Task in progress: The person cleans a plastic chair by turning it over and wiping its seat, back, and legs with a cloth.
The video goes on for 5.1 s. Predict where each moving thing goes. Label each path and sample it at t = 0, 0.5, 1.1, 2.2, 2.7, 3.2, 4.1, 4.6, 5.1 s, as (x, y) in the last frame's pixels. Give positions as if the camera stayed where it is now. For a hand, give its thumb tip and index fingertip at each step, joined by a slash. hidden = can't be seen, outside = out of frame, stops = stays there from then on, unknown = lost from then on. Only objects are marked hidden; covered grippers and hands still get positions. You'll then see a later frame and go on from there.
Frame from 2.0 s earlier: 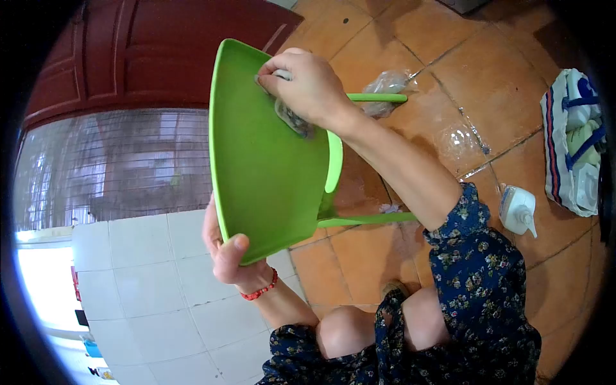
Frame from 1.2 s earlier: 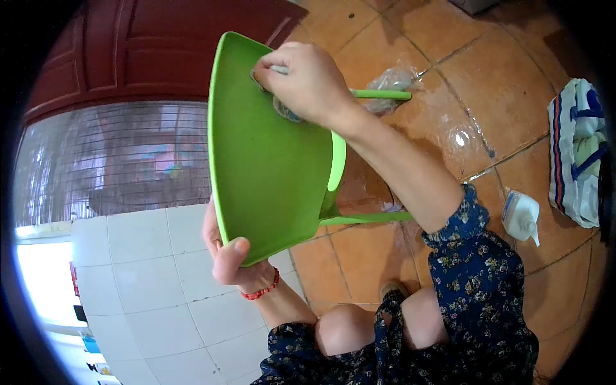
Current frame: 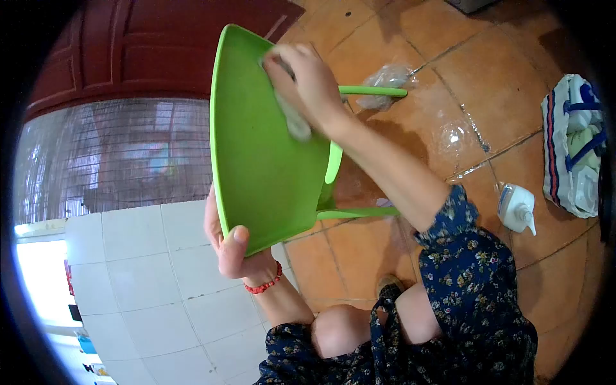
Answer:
green plastic chair: (279, 154) (271, 155) (289, 173) (277, 200) (294, 159) (325, 181) (347, 156) (340, 158) (306, 163)
grey cleaning cloth: (292, 111) (409, 169) (441, 187) (239, 173) (281, 185) (282, 158) (557, 310) (513, 253) (498, 258)
left hand: (234, 228)/(231, 170) (252, 202)/(245, 188) (238, 227)/(236, 210) (277, 231)/(280, 212) (319, 220)/(327, 201) (339, 227)/(351, 208) (254, 177)/(279, 167) (263, 185)/(275, 178) (284, 218)/(292, 203)
right hand: (271, 65)/(273, 64) (404, 137)/(402, 133) (439, 145)/(430, 140) (239, 167)/(237, 163) (284, 218)/(276, 219) (280, 155)/(276, 148) unknown

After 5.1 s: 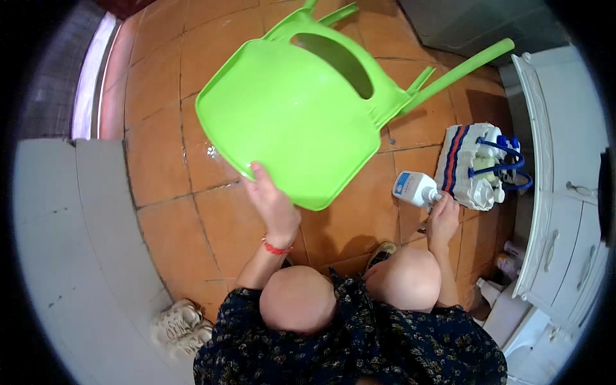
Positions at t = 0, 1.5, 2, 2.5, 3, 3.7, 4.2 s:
green plastic chair: (313, 101) (346, 133) (382, 141) (357, 139) (364, 135) (379, 136) (373, 125)
grey cleaning cloth: (430, 214) (335, 74) (331, 146) (346, 119) (384, 121) (376, 176) (371, 160)
left hand: (253, 163)/(255, 147) (359, 204)/(343, 166) (299, 172)/(330, 161) (300, 166)/(332, 156) (304, 163)/(334, 152) (330, 192)/(336, 164) (323, 192)/(333, 168)
right hand: (443, 197)/(442, 193) (343, 79)/(339, 68) (331, 161)/(322, 147) (358, 134)/(350, 119) (392, 136)/(386, 121) (385, 188)/(380, 174) (377, 169)/(378, 155)

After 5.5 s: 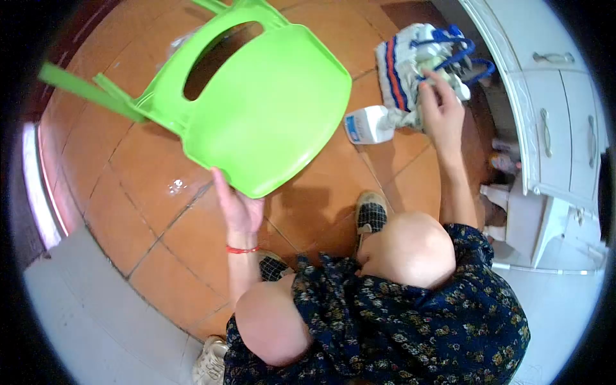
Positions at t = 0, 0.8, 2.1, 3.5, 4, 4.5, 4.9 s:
green plastic chair: (245, 87) (250, 77) (247, 70) (235, 89) (242, 90) (253, 108) (253, 102)
grey cleaning cloth: (414, 111) (396, 117) (293, 109) (290, 58) (266, 126) (315, 105) (310, 113)
left hand: (216, 169)/(234, 144) (221, 149)/(235, 131) (209, 148)/(238, 116) (217, 141)/(229, 121) (221, 145)/(236, 124) (241, 152)/(250, 140) (242, 147)/(250, 135)
right hand: (427, 87)/(423, 75) (393, 108)/(397, 114) (235, 146)/(221, 135) (297, 59)/(291, 47) (278, 127)/(275, 115) (314, 107)/(316, 93) (307, 118)/(314, 107)

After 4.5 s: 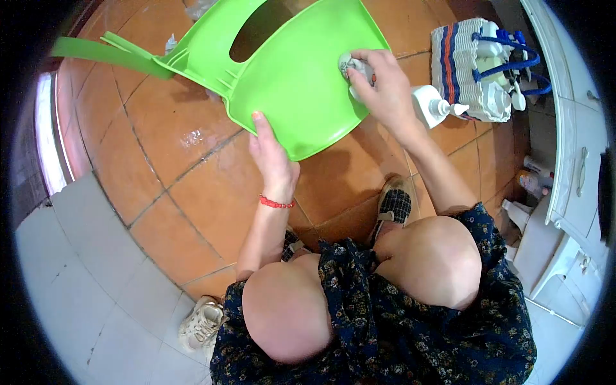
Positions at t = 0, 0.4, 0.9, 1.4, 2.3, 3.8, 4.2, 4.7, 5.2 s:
green plastic chair: (274, 63) (275, 55) (271, 55) (267, 52) (269, 53) (272, 66) (262, 61) (248, 58) (250, 54)
grey cleaning cloth: (353, 69) (345, 78) (364, 49) (356, 52) (349, 71) (411, 84) (454, 106) (448, 96) (455, 113)
left hand: (252, 114)/(266, 101) (254, 108)/(266, 95) (250, 104)/(266, 90) (248, 106)/(263, 91) (245, 109)/(260, 94) (241, 127)/(255, 114) (250, 137)/(259, 129) (205, 111)/(220, 102) (213, 112)/(229, 109)
right hand: (352, 71)/(356, 55) (341, 84)/(351, 72) (359, 45)/(371, 41) (349, 53)/(355, 42) (344, 73)/(350, 62) (421, 52)/(416, 41) (462, 92)/(461, 79) (449, 87)/(450, 83) (461, 86)/(461, 90)

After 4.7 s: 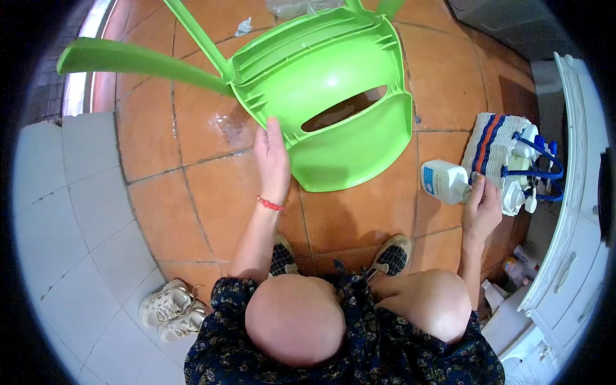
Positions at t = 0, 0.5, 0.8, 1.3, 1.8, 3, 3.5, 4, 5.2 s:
green plastic chair: (327, 87) (327, 81) (320, 82) (310, 85) (367, 70) (351, 79) (354, 84) (358, 80) (362, 81)
grey cleaning cloth: (475, 186) (475, 201) (473, 108) (359, 44) (282, 78) (312, 93) (332, 114) (305, 113) (310, 113)
left hand: (268, 118)/(283, 114) (271, 120)/(284, 122) (272, 119)/(284, 121) (273, 119)/(283, 122) (279, 119)/(287, 124) (302, 122)/(305, 113) (326, 139)/(322, 121) (334, 143)/(322, 123) (333, 140)/(325, 125)
right hand: (480, 179)/(482, 175) (489, 181)/(487, 182) (484, 77)/(489, 72) (355, 45)/(365, 39) (295, 88)/(293, 77) (303, 128)/(297, 111) (319, 148)/(307, 131) (319, 132)/(302, 116) (317, 128)/(310, 111)

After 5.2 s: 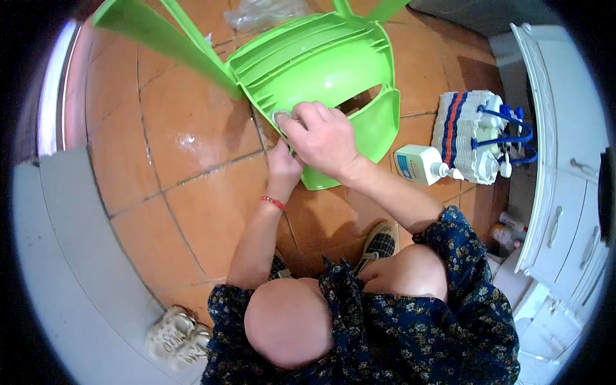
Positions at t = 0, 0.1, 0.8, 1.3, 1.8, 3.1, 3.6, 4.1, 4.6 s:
green plastic chair: (327, 82) (322, 71) (302, 92) (302, 100) (306, 97) (303, 101) (302, 103) (301, 100) (298, 100)
grey cleaning cloth: (283, 118) (309, 97) (361, 79) (377, 97) (374, 129) (397, 115) (389, 131) (381, 128) (384, 106)
left hand: (307, 142)/(297, 129) (309, 144)/(299, 133) (299, 148)/(289, 138) (286, 157)/(278, 150) (284, 158)/(277, 150) (284, 157)/(276, 146) (281, 158)/(275, 147) (281, 156)/(272, 144) (273, 159)/(265, 149)
right hand: (292, 132)/(283, 117) (319, 107)/(314, 95) (367, 76)/(367, 69) (389, 96)/(386, 86) (385, 127)/(386, 125) (396, 124)/(400, 108) (390, 145)/(393, 130) (385, 127)/(385, 120) (386, 123)/(385, 111)

